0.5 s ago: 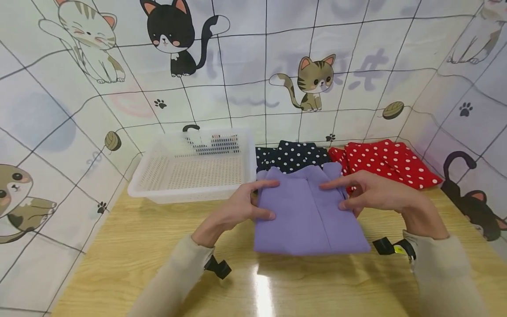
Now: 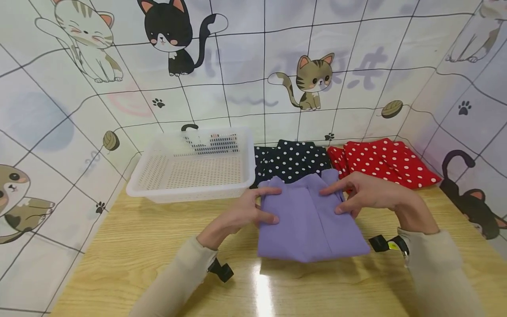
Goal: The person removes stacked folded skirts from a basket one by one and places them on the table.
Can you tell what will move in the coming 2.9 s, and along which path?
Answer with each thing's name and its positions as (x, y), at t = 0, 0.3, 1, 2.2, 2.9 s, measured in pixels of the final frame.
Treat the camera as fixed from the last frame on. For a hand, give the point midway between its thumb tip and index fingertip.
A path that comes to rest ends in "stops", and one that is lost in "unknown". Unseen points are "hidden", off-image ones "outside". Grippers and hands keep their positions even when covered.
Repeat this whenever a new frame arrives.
folded purple skirt: (309, 217) (306, 220) (305, 225) (303, 231) (303, 234)
left hand: (283, 207) (283, 210) (283, 214) (277, 221) (275, 225)
right hand: (332, 204) (329, 206) (329, 212) (331, 221) (333, 225)

